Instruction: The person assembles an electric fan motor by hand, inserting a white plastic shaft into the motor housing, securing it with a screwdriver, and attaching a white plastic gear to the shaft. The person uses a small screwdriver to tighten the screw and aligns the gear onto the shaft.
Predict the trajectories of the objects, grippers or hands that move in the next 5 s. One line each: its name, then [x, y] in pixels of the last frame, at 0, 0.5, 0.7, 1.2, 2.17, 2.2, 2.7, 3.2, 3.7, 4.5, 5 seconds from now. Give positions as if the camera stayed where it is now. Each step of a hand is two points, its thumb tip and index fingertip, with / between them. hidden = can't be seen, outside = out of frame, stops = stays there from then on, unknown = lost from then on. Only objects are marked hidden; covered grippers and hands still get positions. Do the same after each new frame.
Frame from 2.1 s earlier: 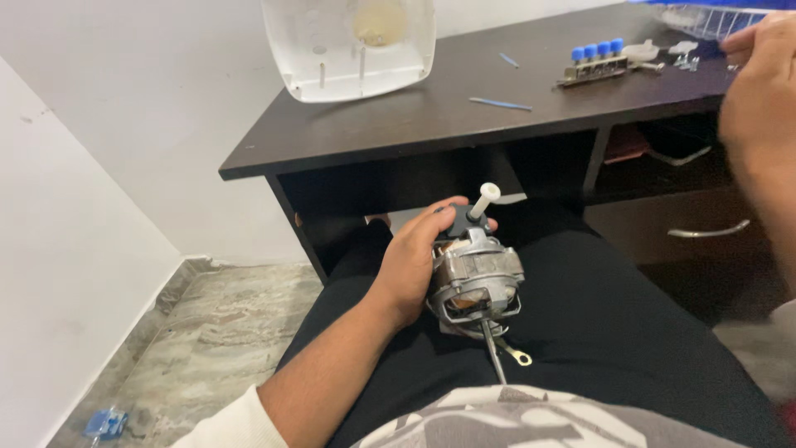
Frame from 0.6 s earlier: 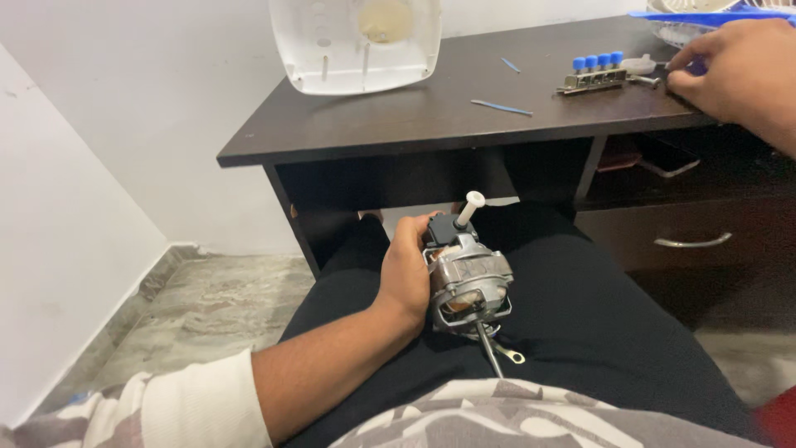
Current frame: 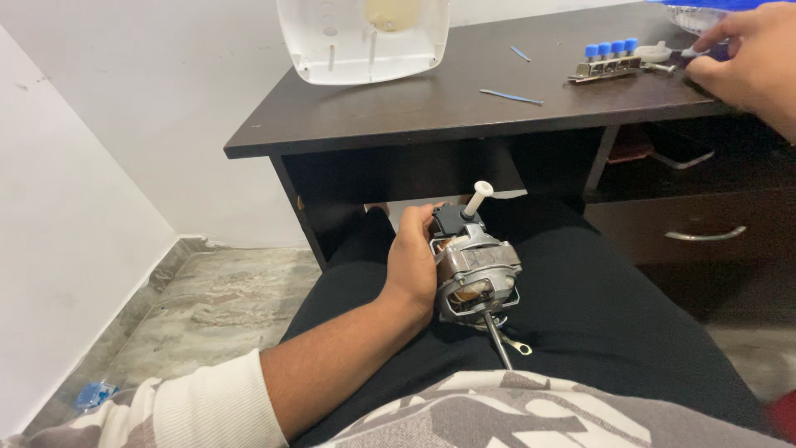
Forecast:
metal electric fan motor assembly: [476, 268] [477, 268] [479, 270] [480, 271] [489, 284] [488, 285] [489, 284] [488, 285] [490, 286] [485, 283] [484, 283]
left hand: [424, 208]/[463, 219] [424, 212]/[463, 222] [424, 214]/[463, 226] [429, 214]/[467, 216] [452, 209]/[486, 197] [453, 208]/[489, 196] [454, 210]/[489, 203] [453, 211]/[488, 200] [449, 214]/[489, 200] stops
right hand: [691, 68]/[706, 44] [694, 71]/[702, 55] [692, 70]/[700, 56] [696, 39]/[699, 34] [480, 210]/[474, 196] [479, 211]/[470, 196] [477, 210]/[484, 209] [477, 212]/[482, 210] [480, 217]/[476, 212] [471, 214]/[491, 210] [500, 213]/[483, 203]

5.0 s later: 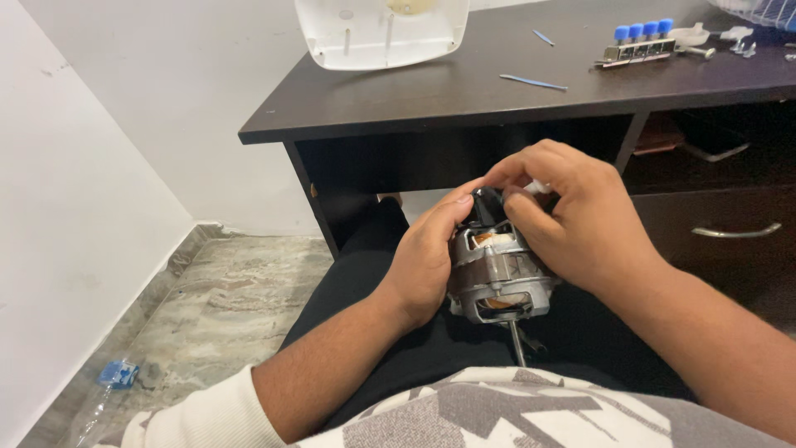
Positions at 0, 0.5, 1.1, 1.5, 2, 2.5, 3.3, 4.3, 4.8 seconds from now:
metal electric fan motor assembly: [498, 269] [497, 268] [496, 268] [501, 253] [493, 271] [488, 265] [485, 254] stops
long thin blue screwdriver: [534, 82] [534, 82] [534, 82] [534, 82] [534, 82] [534, 82] [529, 92] [485, 179] [492, 179]
small metal screw: [480, 194] [479, 195] [477, 196] hidden hidden hidden hidden [454, 197] [457, 198]
left hand: [461, 200]/[499, 181] [459, 200]/[496, 184] [461, 193]/[501, 185] [471, 192]/[495, 209] [458, 208]/[481, 228] [454, 208]/[476, 224] [453, 194]/[484, 194] [444, 192]/[480, 198] [449, 184]/[490, 190]
right hand: [515, 197]/[499, 187] [512, 194]/[491, 193] [514, 201]/[499, 204] [330, 286]/[313, 297] [344, 202]/[349, 215] [535, 31]/[529, 24] [552, 112]/[555, 94] [505, 174]/[504, 174] [511, 171]/[509, 171]

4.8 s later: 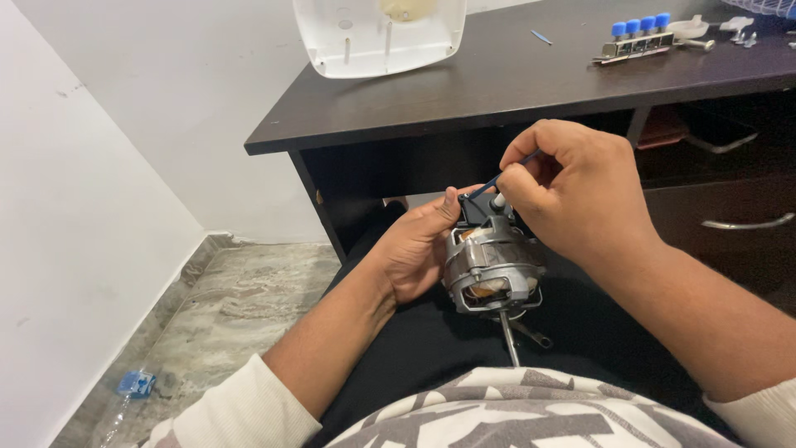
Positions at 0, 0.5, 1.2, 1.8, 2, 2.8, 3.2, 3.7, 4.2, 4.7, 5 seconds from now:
metal electric fan motor assembly: [491, 259] [495, 265] [527, 298] [525, 292] [528, 290] [537, 292] [557, 277] [571, 221] [494, 217] [488, 316] [491, 331]
long thin blue screwdriver: [495, 180] [498, 172] [587, 177] [592, 194] [591, 196] [592, 200] [632, 187] [664, 120] [638, 136] [584, 269] [580, 279]
left hand: [454, 185]/[495, 190] [453, 188]/[496, 189] [552, 197]/[531, 182] [539, 210]/[542, 207] [536, 203]/[545, 199] [571, 241]/[550, 212] [591, 243]/[577, 186] [611, 178]/[616, 105] [561, 186]/[590, 130] [545, 301]/[554, 278] [546, 305]/[551, 277]
right hand: [516, 170]/[514, 170] [527, 164]/[520, 166] [613, 184]/[607, 186] [625, 197]/[625, 197] [622, 206]/[622, 200] [625, 204]/[626, 209] [674, 184]/[638, 196] [690, 141]/[691, 125] [662, 141]/[681, 114] [601, 276]/[609, 282] [600, 280]/[598, 301]

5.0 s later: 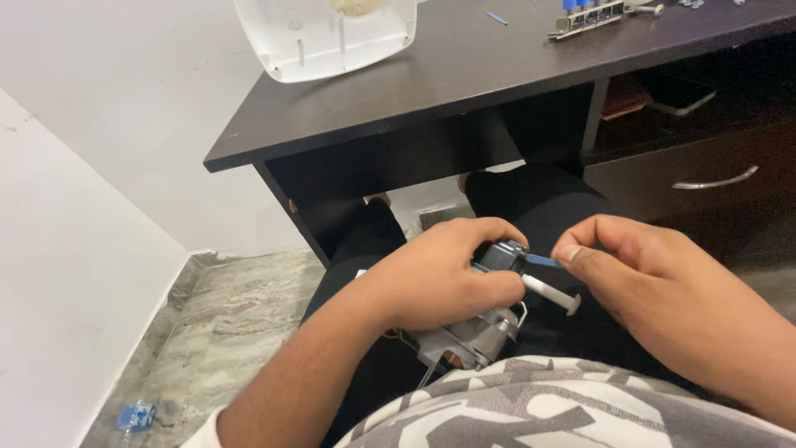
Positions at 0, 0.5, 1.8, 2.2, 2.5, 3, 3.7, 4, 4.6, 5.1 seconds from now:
metal electric fan motor assembly: [465, 326] [456, 320] [470, 340] [470, 339] [471, 339] [466, 339] [465, 329] [456, 330] [460, 343] [463, 342]
long thin blue screwdriver: [547, 261] [523, 248] [553, 263] [536, 258] [524, 255] [522, 255] hidden hidden [535, 265] [534, 263]
left hand: [514, 294]/[520, 263] [489, 276]/[501, 249] [504, 294]/[502, 257] [502, 297]/[500, 259] [501, 295]/[500, 256] [504, 296]/[513, 251] [497, 288]/[511, 257] [489, 279]/[504, 243] [497, 288]/[509, 236] [495, 288]/[462, 237]
right hand: [569, 258]/[571, 279] [519, 259]/[536, 259] [569, 265]/[565, 269] [554, 274]/[562, 274] [548, 267]/[552, 277] [538, 246]/[548, 284] [525, 275]/[536, 273] [492, 260]/[507, 254] [527, 247]/[522, 270] [530, 276]/[537, 273]

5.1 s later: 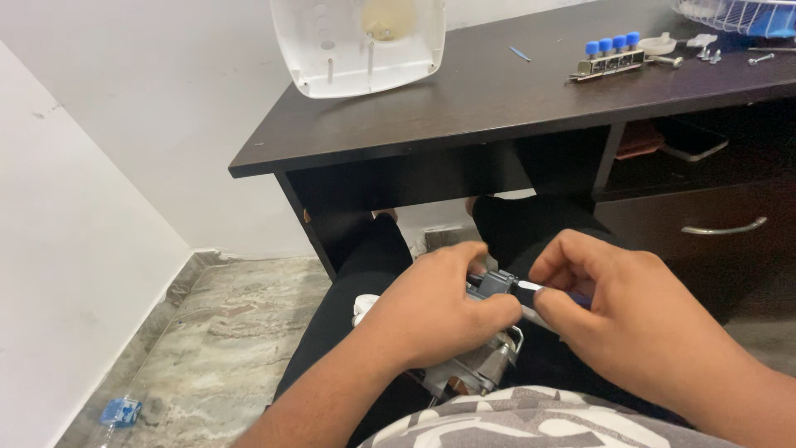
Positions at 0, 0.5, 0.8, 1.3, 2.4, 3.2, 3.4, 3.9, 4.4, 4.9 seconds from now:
metal electric fan motor assembly: [474, 361] [470, 362] [464, 370] [466, 373] [437, 292] [450, 264] [456, 262] [462, 268] [394, 251] [375, 242]
long thin blue screwdriver: [547, 290] [518, 280] [557, 290] [512, 281] [563, 253] [563, 235] [563, 230] [521, 200] [494, 251] [470, 298]
left hand: [510, 311]/[478, 259] [508, 317]/[491, 315] [509, 324]/[490, 306] [507, 330]/[479, 306] [452, 237]/[456, 253] [422, 221]/[473, 217] [426, 220]/[479, 219] [427, 223]/[472, 231] [368, 231]/[400, 210] [354, 228]/[377, 206]
right hand: [543, 303]/[550, 300] [527, 306]/[535, 291] [524, 291]/[531, 285] [540, 281]/[539, 292] [583, 267]/[562, 235] [565, 233]/[538, 250] [530, 220]/[521, 210] [478, 205]/[479, 203] [502, 236]/[478, 252] [433, 322]/[445, 295]

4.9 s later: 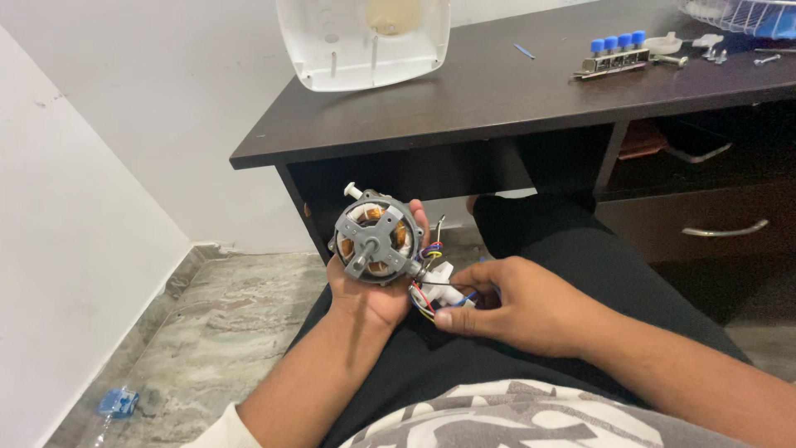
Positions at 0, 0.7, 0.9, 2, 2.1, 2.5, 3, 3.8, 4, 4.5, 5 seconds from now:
metal electric fan motor assembly: [377, 239] [347, 233] [345, 230] [432, 218] [439, 215] [462, 189] [479, 199] [519, 179] [520, 176] [519, 170] [512, 168]
long thin blue screwdriver: [470, 299] [474, 268] [490, 253] [512, 213] [521, 211] hidden hidden hidden hidden hidden hidden
left hand: [355, 224]/[380, 203] [321, 229]/[344, 198] [326, 222]/[352, 188] [391, 211]/[434, 199] [398, 208]/[443, 197] [408, 180]/[446, 176] [412, 191]/[461, 210] [510, 255]/[522, 247] [549, 234]/[560, 251] [533, 243]/[548, 241] [493, 242]/[497, 228]
right hand: [432, 321]/[445, 295] [453, 317]/[459, 326] [450, 303]/[465, 296] [471, 290]/[474, 259] [473, 281]/[480, 263] [502, 234]/[488, 248] [545, 217]/[502, 248] [599, 211]/[539, 243] [599, 207]/[549, 242] [591, 209]/[524, 235] [579, 212]/[533, 230]

